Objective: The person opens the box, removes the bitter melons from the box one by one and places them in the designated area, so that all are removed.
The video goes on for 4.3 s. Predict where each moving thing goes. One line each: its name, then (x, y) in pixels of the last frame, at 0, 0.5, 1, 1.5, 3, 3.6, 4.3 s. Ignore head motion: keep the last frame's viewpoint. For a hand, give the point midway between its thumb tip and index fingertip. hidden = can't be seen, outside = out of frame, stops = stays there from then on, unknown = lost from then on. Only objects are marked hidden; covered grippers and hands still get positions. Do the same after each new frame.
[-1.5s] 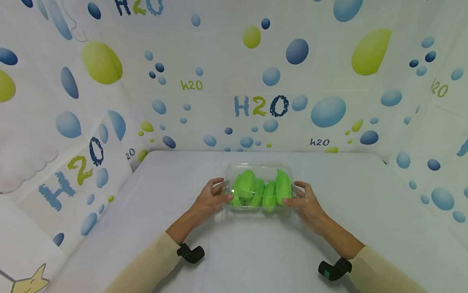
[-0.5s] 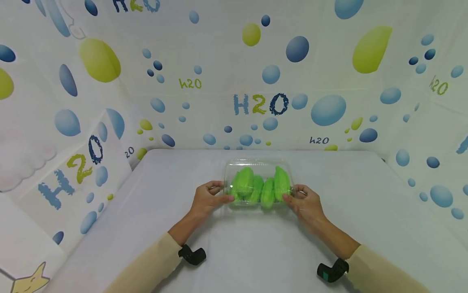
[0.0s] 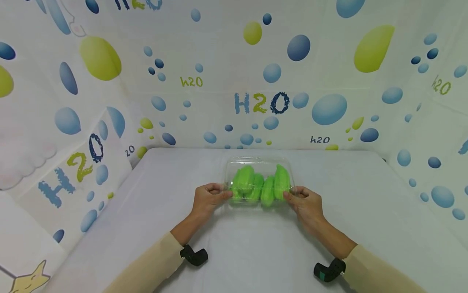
left hand: (223, 193) (221, 197) (218, 195) (215, 180) (222, 167) (221, 169) (219, 170)
right hand: (281, 192) (283, 199) (282, 193) (278, 179) (283, 157) (285, 151) (282, 148)

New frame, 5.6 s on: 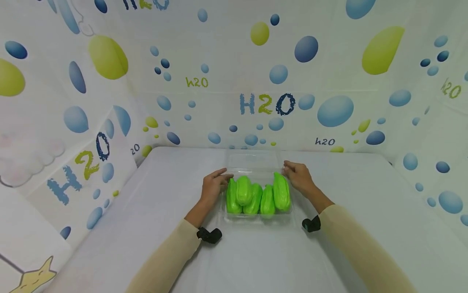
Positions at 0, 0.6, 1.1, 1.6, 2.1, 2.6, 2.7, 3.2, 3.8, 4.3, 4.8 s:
green bitter melon: (282, 192) (282, 192) (282, 192) (274, 193) (271, 194) (268, 193) (268, 192) (268, 188) (274, 184) (277, 184) (284, 185)
right hand: (279, 165) (284, 165) (274, 169) (267, 181) (266, 182) (262, 178) (262, 177) (262, 172) (266, 168) (270, 164) (280, 164)

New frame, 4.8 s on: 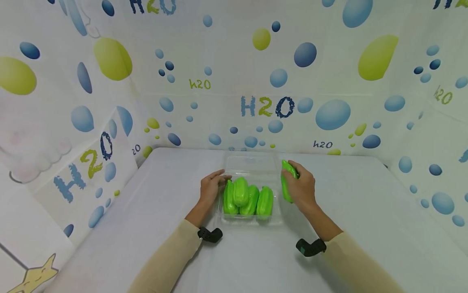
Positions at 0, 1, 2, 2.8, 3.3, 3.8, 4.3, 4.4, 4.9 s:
green bitter melon: (289, 181) (296, 182) (297, 187) (303, 194) (300, 198) (297, 199) (291, 200) stops
right hand: (280, 165) (291, 168) (291, 173) (296, 180) (292, 184) (291, 184) (291, 184) (291, 185) (288, 188)

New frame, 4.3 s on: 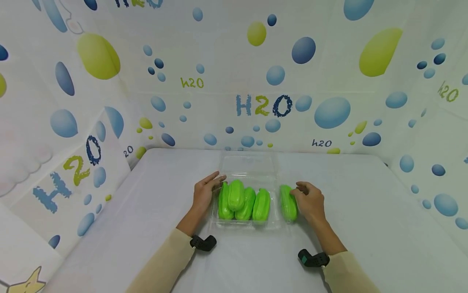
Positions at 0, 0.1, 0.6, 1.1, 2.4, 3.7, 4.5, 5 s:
right hand: (289, 186) (288, 187) (285, 190) (286, 190) (287, 176) (222, 183) (225, 188) (224, 187)

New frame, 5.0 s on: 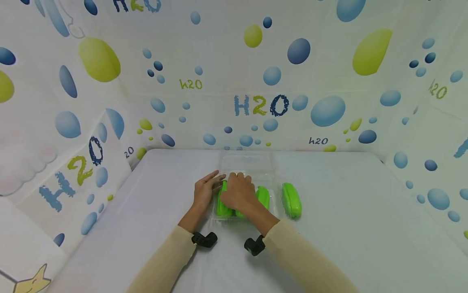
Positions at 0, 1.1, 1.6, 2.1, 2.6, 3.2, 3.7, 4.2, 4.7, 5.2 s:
green bitter melon: hidden (237, 185) (252, 179) (267, 175) (287, 175) (300, 180) (304, 187) (304, 191) (304, 197) (307, 197)
right hand: (223, 185) (230, 174) (243, 168) (259, 165) (279, 165) (292, 170) (298, 176) (297, 181) (296, 183) (293, 178)

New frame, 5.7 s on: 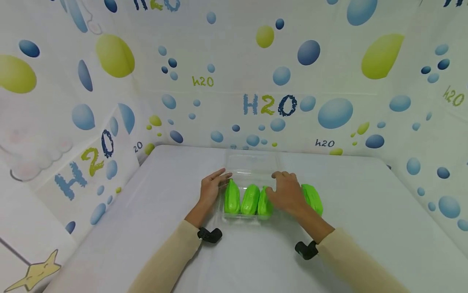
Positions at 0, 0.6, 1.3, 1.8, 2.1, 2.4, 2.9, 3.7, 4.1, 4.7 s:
green bitter melon: (265, 202) (260, 199) (260, 196) (262, 188) (268, 185) (274, 180) (295, 175) (318, 178) (322, 182) (324, 193)
right hand: (266, 182) (256, 199) (253, 187) (254, 180) (260, 177) (265, 171) (287, 165) (313, 169) (317, 173) (319, 180)

